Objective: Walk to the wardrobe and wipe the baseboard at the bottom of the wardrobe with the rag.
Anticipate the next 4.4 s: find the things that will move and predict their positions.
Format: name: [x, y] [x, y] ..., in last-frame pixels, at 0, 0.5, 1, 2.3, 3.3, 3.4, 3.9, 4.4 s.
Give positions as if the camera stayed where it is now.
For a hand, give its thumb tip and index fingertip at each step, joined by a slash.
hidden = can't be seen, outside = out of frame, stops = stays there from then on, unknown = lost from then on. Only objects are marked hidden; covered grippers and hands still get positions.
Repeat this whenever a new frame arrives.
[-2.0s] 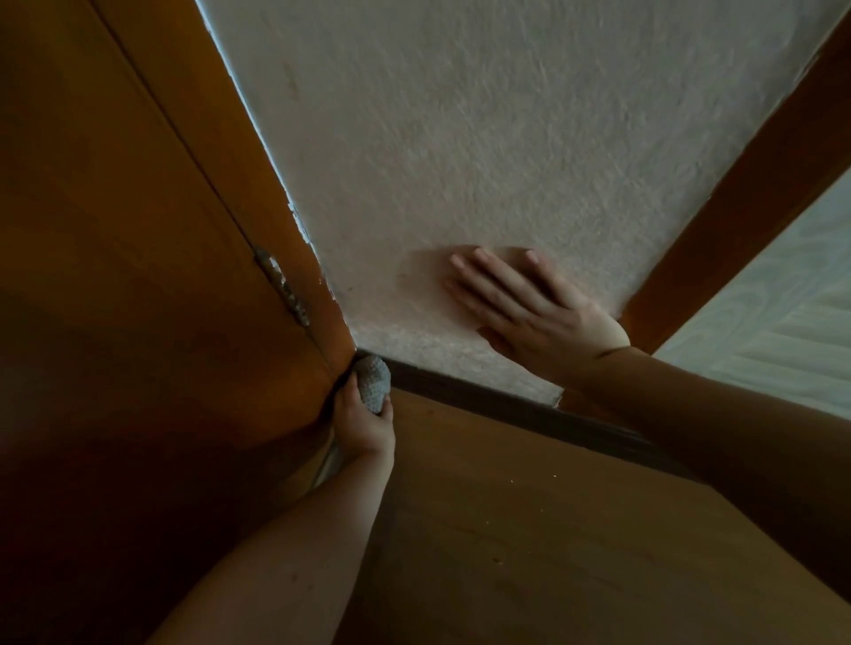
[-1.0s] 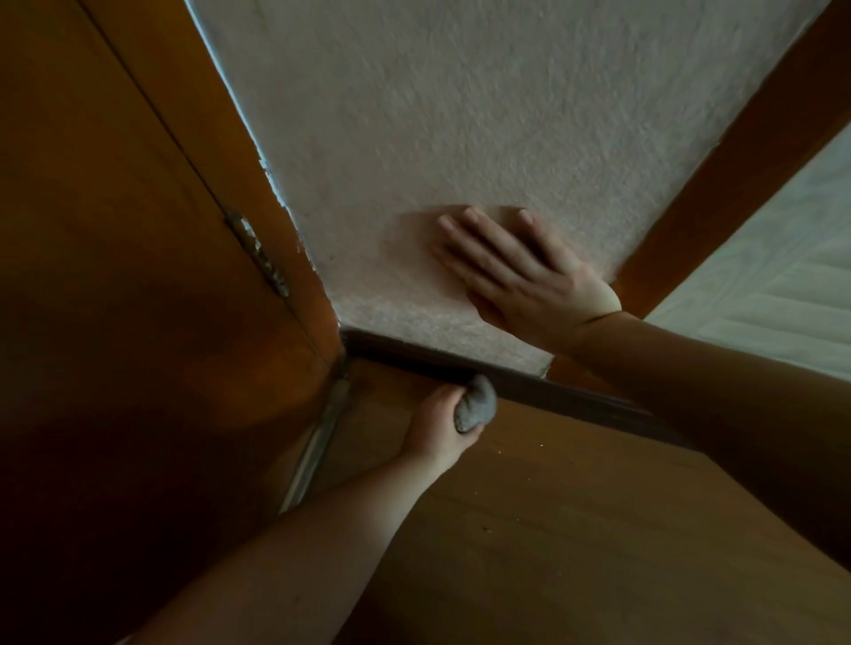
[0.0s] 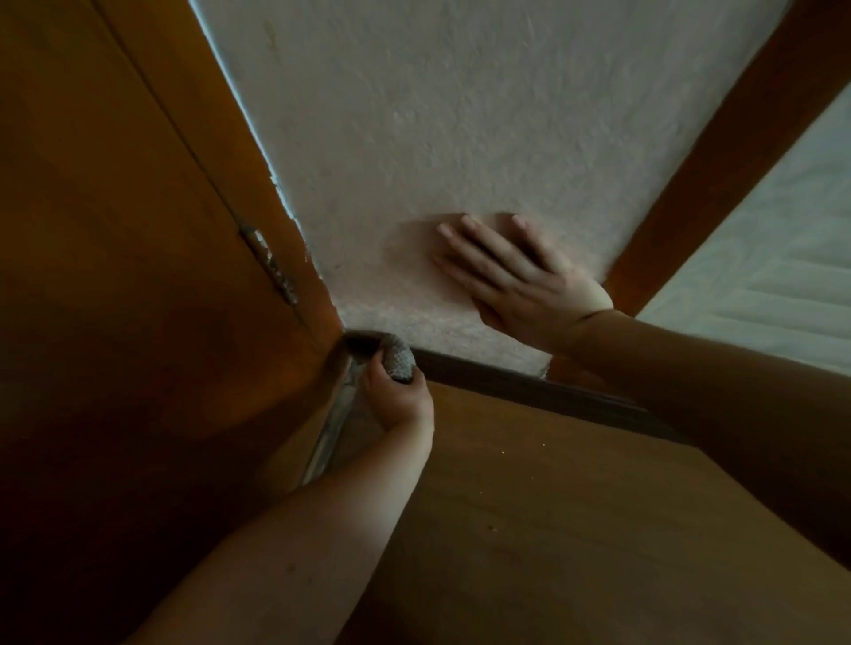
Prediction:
gray textured rag: [398, 359] [466, 382] [524, 399] [671, 443] [678, 427] [678, 423] [656, 444] [649, 457]
left hand: [417, 365]/[385, 348] [488, 393]/[450, 371] [544, 411]/[503, 383] [630, 420]/[641, 365] [654, 381]/[679, 368] [658, 365]/[683, 368] [662, 406]/[651, 406] [634, 416]/[651, 420]
right hand: [477, 291]/[442, 242] [546, 316]/[505, 265] [657, 375]/[638, 309] [656, 468]/[685, 424] [673, 467]/[683, 390] [692, 444]/[685, 397] [739, 422]/[653, 438] [706, 444]/[656, 438]

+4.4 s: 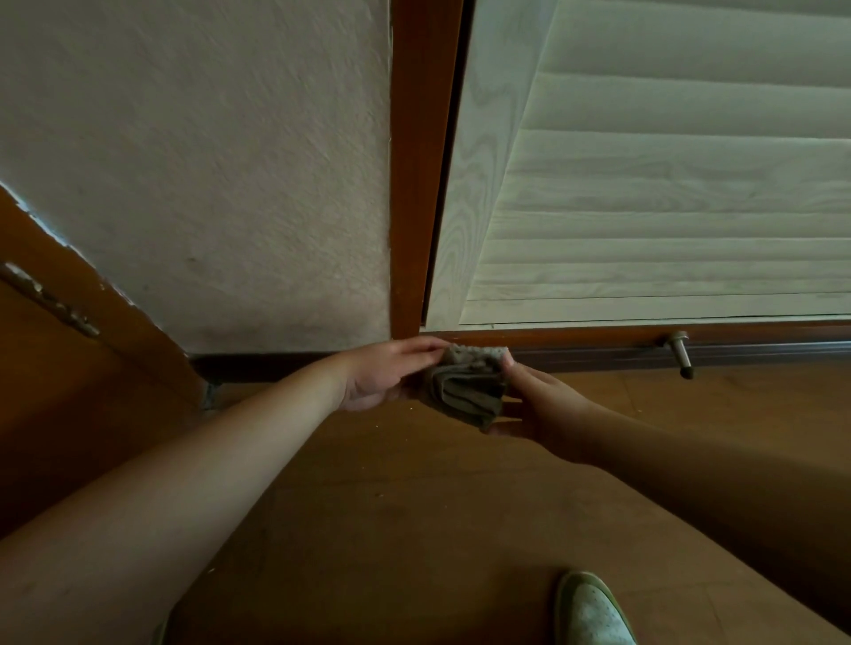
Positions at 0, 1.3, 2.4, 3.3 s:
gray textured rag: [465, 383] [460, 375] [486, 384] [522, 394]
left hand: [445, 354]/[462, 354] [453, 353]/[458, 364] [464, 381]/[480, 370] [504, 396]/[495, 368]
right hand: [496, 359]/[472, 368] [472, 394]/[464, 384] [514, 389]/[489, 369] [520, 405]/[521, 403]

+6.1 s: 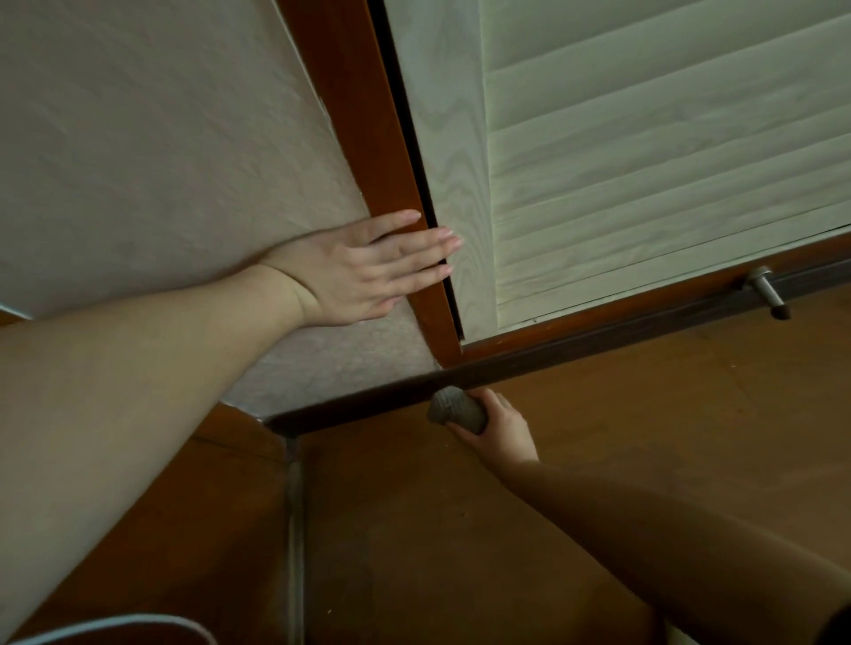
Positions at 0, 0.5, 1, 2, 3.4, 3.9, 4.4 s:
gray textured rag: [456, 408] [459, 381] [626, 332] [597, 357] [597, 358] [723, 310] [704, 393]
right hand: [450, 427]/[462, 397] [451, 397]/[473, 378] [613, 344]/[648, 334] [595, 372]/[618, 348] [590, 367]/[616, 345] [711, 319]/[746, 310] [696, 401]/[726, 384]

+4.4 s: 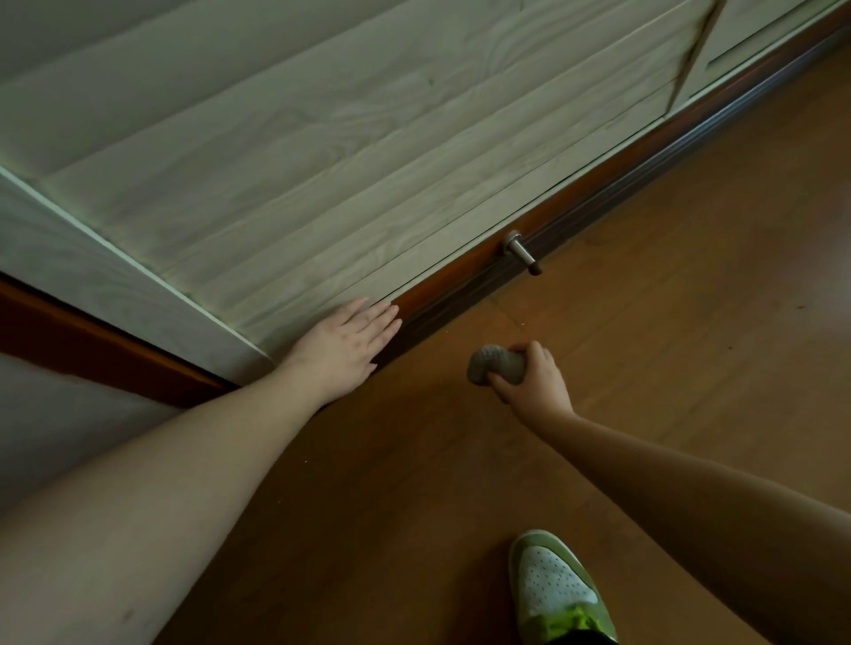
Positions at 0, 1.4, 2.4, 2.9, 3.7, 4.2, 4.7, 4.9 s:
gray textured rag: [495, 364] [493, 303] [497, 295] [585, 252] [587, 287] [575, 290] stops
left hand: [382, 358]/[401, 310] [378, 341]/[405, 263] unknown
right hand: [489, 374]/[511, 349] [494, 313]/[504, 290] [489, 305]/[511, 290] [579, 259]/[605, 243] [581, 293]/[601, 274] [567, 300]/[591, 278] stops

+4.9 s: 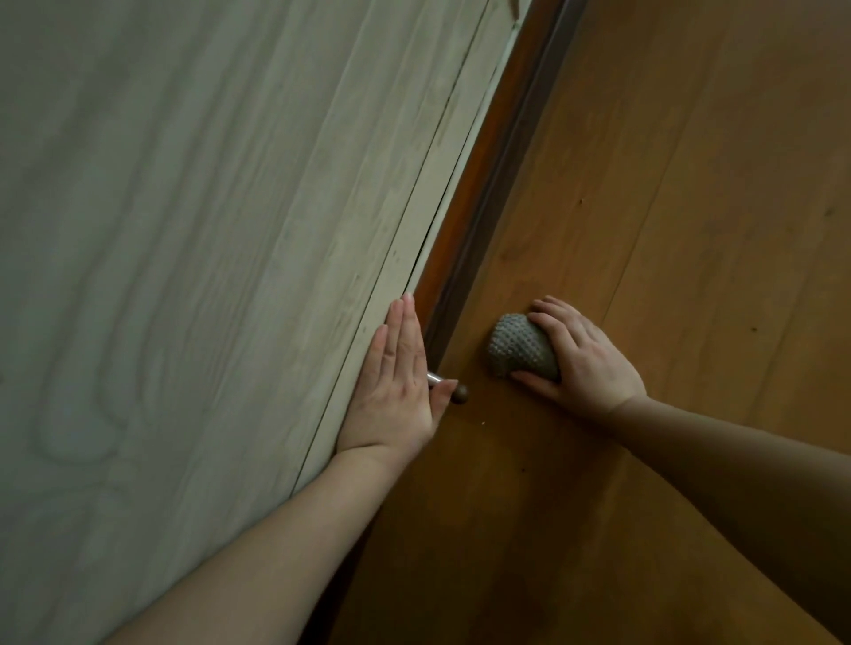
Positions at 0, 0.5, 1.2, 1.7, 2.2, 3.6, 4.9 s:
gray textured rag: [521, 346] [478, 393] [468, 341] [521, 231] [471, 329] [535, 172] [644, 262]
right hand: [515, 372]/[532, 312] [481, 414]/[481, 366] [478, 350]/[467, 305] [517, 249]/[533, 211] [457, 353]/[472, 302] [524, 182]/[548, 148] [629, 272]/[649, 235]

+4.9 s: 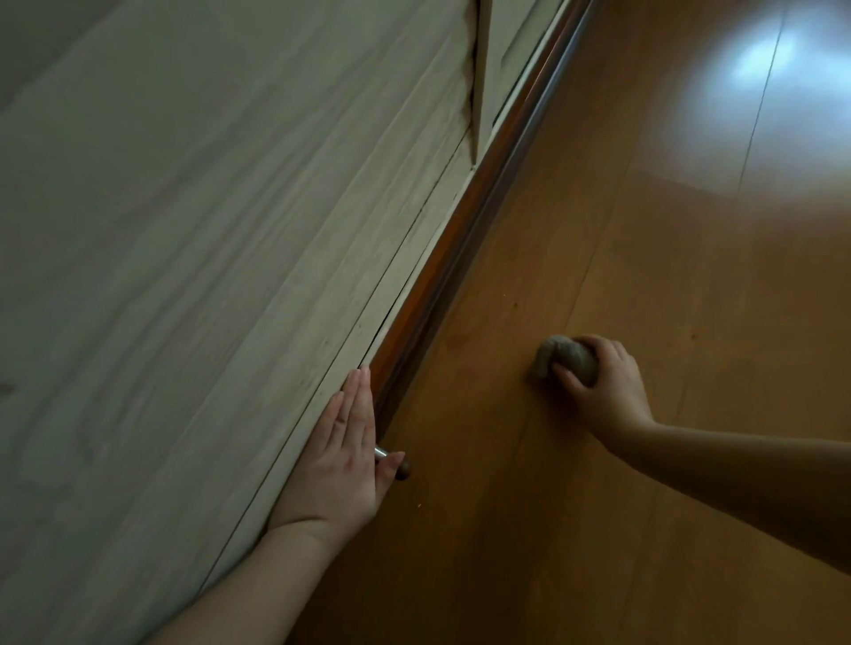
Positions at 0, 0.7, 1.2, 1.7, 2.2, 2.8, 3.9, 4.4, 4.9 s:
gray textured rag: [566, 359] [616, 376] [613, 378] [614, 380] [615, 379] [615, 382] [452, 332] [497, 246] [483, 296]
left hand: [402, 440]/[365, 378] [431, 398]/[402, 330] [447, 351]/[456, 293] [459, 317]/[461, 254] [473, 312]/[458, 250] [474, 320]/[450, 251] [464, 314]/[458, 251] [465, 317]/[457, 254] [469, 318]/[444, 249]
right hand: [555, 367]/[570, 338] [607, 391]/[635, 348] [609, 392]/[630, 352] [610, 393]/[629, 353] [615, 385]/[629, 355] [617, 390]/[625, 359] [454, 352]/[461, 310] [497, 255]/[505, 224] [478, 305]/[485, 272]

